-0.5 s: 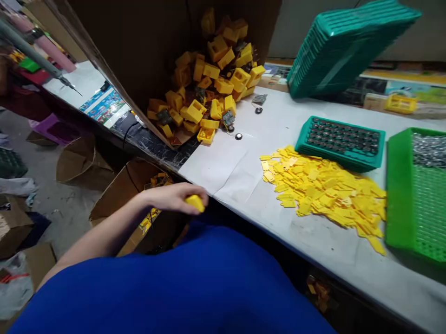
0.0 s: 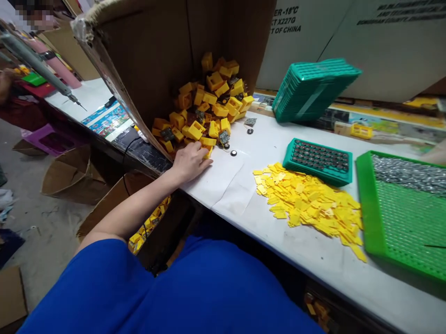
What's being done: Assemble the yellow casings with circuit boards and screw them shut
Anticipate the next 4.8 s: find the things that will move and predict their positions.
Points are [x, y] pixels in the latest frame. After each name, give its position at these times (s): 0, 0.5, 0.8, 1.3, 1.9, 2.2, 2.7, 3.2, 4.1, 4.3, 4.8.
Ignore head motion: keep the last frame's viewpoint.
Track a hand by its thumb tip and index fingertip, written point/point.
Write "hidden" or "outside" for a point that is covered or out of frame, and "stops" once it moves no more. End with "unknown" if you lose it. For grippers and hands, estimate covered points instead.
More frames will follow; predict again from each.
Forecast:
yellow plastic casing: [207, 148] [219, 191] [230, 216] [246, 204] [271, 222] [284, 227] [291, 228] [290, 217] [295, 226] [289, 215] [292, 211]
small square circuit board: hidden [208, 175] [225, 196] [260, 194] [282, 210] [287, 208] [297, 215] [295, 207] [320, 224] [318, 231] [287, 237]
small round black speaker: hidden [204, 167] [224, 185] [287, 204] [303, 239] [303, 236] [290, 234] [290, 226] [292, 234] [292, 221] [292, 217]
left hand: [210, 160]/[206, 156] [224, 200]/[219, 199] [227, 225]/[225, 225] [242, 216]/[244, 214] [259, 233]/[272, 206] [274, 240]/[277, 217] [297, 252]/[295, 223] [302, 237]/[288, 211] [305, 241]/[295, 217] [310, 224]/[292, 207] [305, 223]/[292, 204]

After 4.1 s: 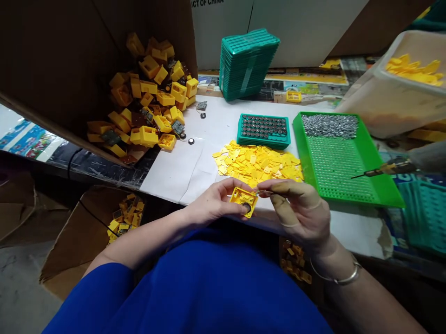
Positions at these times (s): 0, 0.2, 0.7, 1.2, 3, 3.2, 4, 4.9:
yellow plastic casing: [244, 201] [239, 192] [240, 189] [240, 194] [252, 198] [270, 203] [284, 205] [281, 204]
grey electric screwdriver: [427, 160] [427, 160] [427, 160] [427, 160] hidden outside outside [445, 171]
small square circuit board: [265, 192] [261, 199] [243, 212] [242, 200] [253, 198] [270, 203] [284, 205] [282, 204]
small round black speaker: [246, 208] [245, 197] [244, 193] hidden hidden hidden hidden hidden
left hand: [254, 212]/[248, 192] [255, 195]/[244, 183] [252, 196]/[244, 181] [248, 196]/[250, 187] [252, 198]/[258, 188] [271, 203]/[276, 194] [287, 203]/[287, 195] [281, 204]/[287, 196]
right hand: [269, 198]/[269, 187] [261, 207]/[266, 191] [256, 218]/[243, 212] [251, 200]/[242, 193] unknown

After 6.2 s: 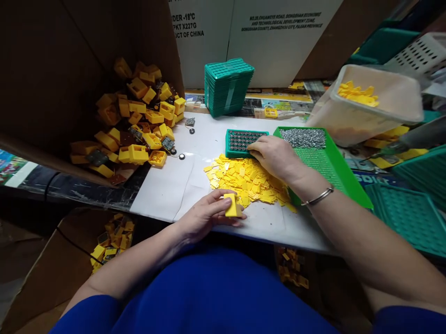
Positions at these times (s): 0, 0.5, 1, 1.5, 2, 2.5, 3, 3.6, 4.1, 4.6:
yellow plastic casing: [231, 205] [227, 207] [228, 206] [229, 208] [225, 204] [227, 201] [222, 203] [203, 213] [210, 207] [237, 211]
flat yellow cover: hidden hidden hidden hidden hidden hidden hidden [211, 178] [233, 191] [246, 206]
button cell battery: hidden [241, 160] [231, 200] [226, 201] [221, 202] hidden hidden hidden hidden hidden
button cell battery: hidden hidden hidden hidden [239, 154] [229, 201] [224, 201] hidden hidden hidden
left hand: [236, 199]/[236, 197] [233, 221]/[227, 195] [239, 219]/[229, 195] [232, 205]/[230, 198] [231, 210]/[224, 194] [237, 212]/[229, 191] [230, 211]/[226, 193] [206, 206]/[209, 204] [215, 201]/[214, 197] [245, 205]/[241, 202]
right hand: [250, 151]/[245, 152] [240, 161]/[239, 162] [233, 200]/[233, 201] [252, 161]/[247, 161] [239, 155]/[238, 159] [231, 201]/[231, 205] [226, 200]/[227, 203] [212, 175]/[214, 178] [229, 189]/[230, 189] [257, 220]/[246, 219]

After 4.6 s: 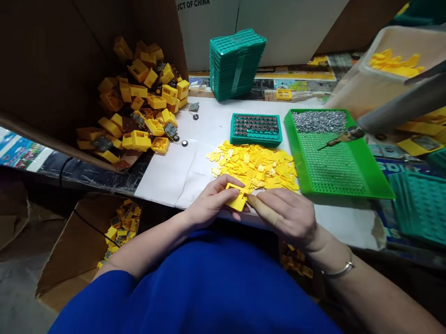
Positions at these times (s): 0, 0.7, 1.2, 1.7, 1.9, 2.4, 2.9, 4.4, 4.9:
yellow plastic casing: [237, 197] [244, 197] [248, 202] [267, 201] [271, 202] [270, 201] [270, 201] [129, 226] hidden
grey electric screwdriver: [404, 109] [404, 109] [404, 109] outside outside outside hidden hidden [322, 185]
flat yellow cover: [247, 192] [246, 194] [249, 198] [268, 197] [272, 198] [271, 197] [270, 196] hidden hidden
left hand: [245, 191]/[242, 189] [246, 207]/[253, 193] [256, 204]/[255, 196] [289, 200]/[274, 195] [287, 196]/[277, 196] [286, 196]/[277, 195] [280, 199]/[275, 193] [143, 228]/[148, 218] [140, 151]/[150, 138]
right hand: [257, 206]/[245, 205] [248, 196]/[243, 189] [317, 181]/[319, 165] [440, 80]/[441, 71] outside outside/[441, 150] unknown

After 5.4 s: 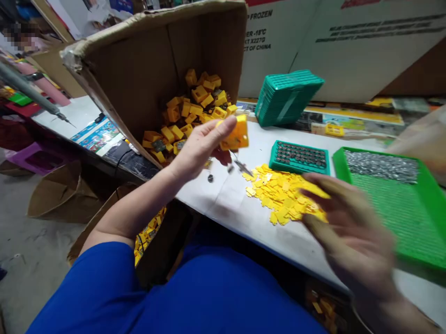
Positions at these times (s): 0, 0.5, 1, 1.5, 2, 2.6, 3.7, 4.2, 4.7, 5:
yellow plastic casing: [233, 133] [246, 200] [251, 212] [250, 215] [255, 208] [273, 226] [275, 215] [276, 209] stops
small square circuit board: [242, 167] [277, 221] [277, 221] [277, 221] [273, 211] [283, 213] [298, 213] [307, 224] [289, 232] [280, 232]
small round black speaker: hidden [297, 217] [289, 241] [287, 239] [288, 228] [283, 231] hidden [283, 216] stops
left hand: [235, 115]/[239, 138] [249, 197]/[246, 191] [238, 217]/[258, 201] [245, 214]/[259, 215] [261, 221]/[252, 202] [282, 247]/[278, 221] [288, 229]/[280, 208] [295, 216]/[282, 201] [289, 217]/[284, 199] [292, 219]/[285, 202]
right hand: [286, 210]/[293, 175] [297, 221]/[292, 210] [291, 248]/[284, 235] [293, 242]/[289, 241] [291, 226]/[280, 225] [288, 234]/[283, 235] [295, 226]/[299, 201] [301, 227]/[298, 218] [294, 237]/[284, 226] [291, 241]/[277, 234]

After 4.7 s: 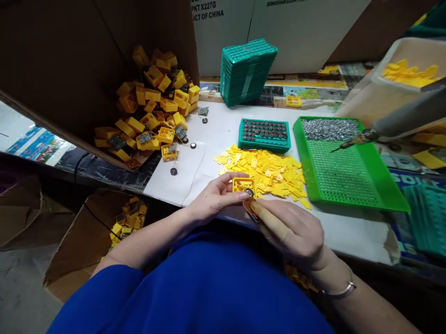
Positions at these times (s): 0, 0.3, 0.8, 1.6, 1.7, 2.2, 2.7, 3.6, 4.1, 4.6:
yellow plastic casing: [244, 188] [243, 191] [244, 194] [246, 195] [246, 195] [248, 191] [268, 202] [279, 204] stops
grey electric screwdriver: [411, 116] [411, 116] [411, 116] [411, 116] [411, 116] [411, 116] outside outside outside hidden
small square circuit board: [251, 211] [244, 213] [243, 200] [247, 196] [247, 196] [249, 192] [266, 203] [275, 205] stops
left hand: [252, 195]/[249, 179] [254, 197]/[250, 182] [248, 198]/[254, 187] [250, 205]/[256, 187] [249, 206]/[255, 186] [252, 198]/[260, 187] [269, 203]/[275, 194] [283, 204]/[284, 197] [286, 204]/[286, 197] [279, 206]/[286, 197]
right hand: [259, 213]/[246, 206] [257, 217]/[243, 214] [253, 201]/[239, 192] [251, 190]/[239, 190] [250, 190]/[239, 189] [253, 196]/[255, 192] outside outside outside outside

